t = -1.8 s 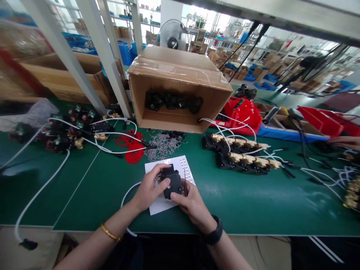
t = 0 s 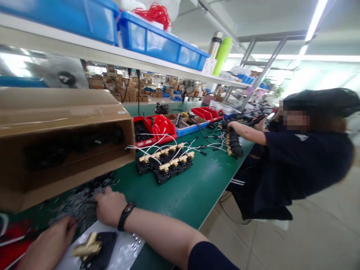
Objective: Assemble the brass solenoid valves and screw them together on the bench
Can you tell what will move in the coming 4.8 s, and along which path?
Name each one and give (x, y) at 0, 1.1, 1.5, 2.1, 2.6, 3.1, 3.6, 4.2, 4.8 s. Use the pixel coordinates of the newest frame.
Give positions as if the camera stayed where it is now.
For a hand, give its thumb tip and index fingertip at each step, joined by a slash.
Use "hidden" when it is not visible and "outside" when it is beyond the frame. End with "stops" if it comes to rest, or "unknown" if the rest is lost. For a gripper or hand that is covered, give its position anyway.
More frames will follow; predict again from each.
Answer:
black solenoid valve with brass fitting and white cable: (94, 250) (94, 250) (94, 250) (94, 250) (94, 250) (94, 250) (94, 250) (87, 264) (90, 261)
black tweezers: hidden (129, 211) (118, 228) (121, 195) (122, 196) outside outside (112, 264) (115, 260)
right hand: (101, 205)/(99, 201) (114, 227)/(117, 227) (116, 233)/(114, 234) (114, 207)/(114, 207) (113, 211)/(112, 209) outside outside (113, 261)/(105, 269) (114, 257)/(106, 265)

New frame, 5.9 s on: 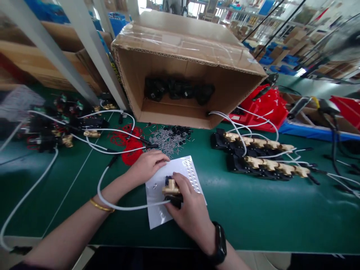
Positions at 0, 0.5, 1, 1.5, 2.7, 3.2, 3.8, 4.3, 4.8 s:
black solenoid valve with brass fitting and white cable: (173, 191) (178, 199) (178, 202) (184, 203) (184, 216) (229, 165) (256, 176) (237, 161) (247, 160)
black solenoid valve with brass fitting and white cable: (245, 165) (245, 165) (245, 165) (245, 165) (245, 165) (245, 165) (245, 165) (245, 165) (257, 166)
black solenoid valve with brass fitting and white cable: (263, 168) (263, 168) (263, 168) (263, 168) (263, 168) (263, 168) (263, 168) (263, 168) (273, 169)
black solenoid valve with brass fitting and white cable: (280, 171) (280, 171) (280, 171) (280, 171) (280, 171) (280, 171) (280, 171) (280, 171) (287, 172)
black solenoid valve with brass fitting and white cable: (296, 173) (296, 173) (296, 173) (296, 173) (296, 173) (296, 173) (296, 173) (303, 175) (311, 177)
black tweezers: hidden hidden hidden (205, 216) hidden hidden (179, 199) hidden hidden
left hand: (164, 163)/(168, 163) (179, 171)/(179, 174) (174, 184)/(175, 185) (175, 188)/(177, 189) (167, 178)/(169, 165) unknown
right hand: (171, 201)/(171, 176) (180, 214)/(177, 186) (178, 212)/(180, 185) (195, 219)/(195, 186) (183, 218)/(187, 195) (229, 179)/(238, 174) (210, 195)/(210, 182) (291, 176)/(310, 164) (284, 175)/(289, 161)

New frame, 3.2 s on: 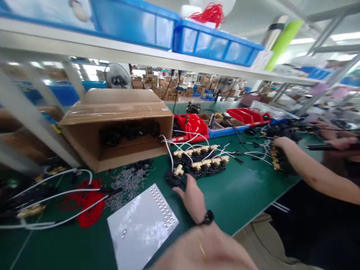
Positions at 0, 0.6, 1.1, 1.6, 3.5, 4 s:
black solenoid valve with brass fitting and white cable: (177, 176) (181, 175) (184, 172) (189, 168) hidden hidden
black solenoid valve with brass fitting and white cable: (196, 170) (196, 170) (196, 170) (198, 169) (204, 199) (204, 199)
black solenoid valve with brass fitting and white cable: (206, 167) (206, 167) (206, 167) (207, 167) (217, 194) (217, 194)
black solenoid valve with brass fitting and white cable: (215, 165) (215, 165) (215, 165) (215, 165) (230, 189) (230, 189)
black solenoid valve with brass fitting and white cable: (223, 162) (223, 162) (225, 162) (225, 162) (257, 172) (241, 193)
black electric screwdriver: (226, 117) (226, 117) (226, 117) (226, 117) outside (323, 218)
right hand: (183, 187)/(189, 181) (167, 206)/(164, 196) (221, 166)/(226, 154) (217, 167)/(215, 157) outside/(335, 161) outside/(320, 199)

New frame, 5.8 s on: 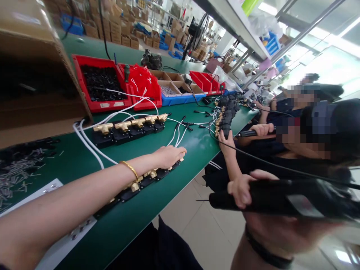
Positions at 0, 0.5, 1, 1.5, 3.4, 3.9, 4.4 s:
black electric screwdriver: (284, 200) (265, 174) (240, 153) (230, 139) (235, 173) (213, 150) hidden
right hand: (302, 191)/(244, 167) (256, 166)/(256, 162) (234, 147)/(233, 145) (212, 135)/(212, 137) (215, 131)/(221, 136) (220, 148)/(212, 144) unknown

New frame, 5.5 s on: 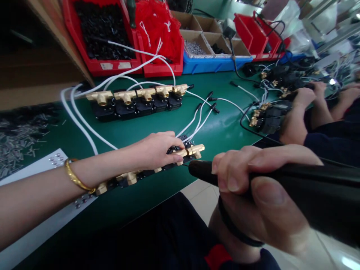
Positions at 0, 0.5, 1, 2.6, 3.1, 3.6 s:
black electric screwdriver: (281, 185) (248, 224) (241, 216) hidden hidden hidden
left hand: (182, 159)/(185, 153) (182, 159)/(181, 161) (181, 159)/(179, 162) (158, 165)/(165, 156) (158, 166)/(165, 159) (157, 167)/(164, 159)
right hand: (264, 190)/(266, 175) (253, 265)/(290, 259) (245, 165)/(253, 152) unknown

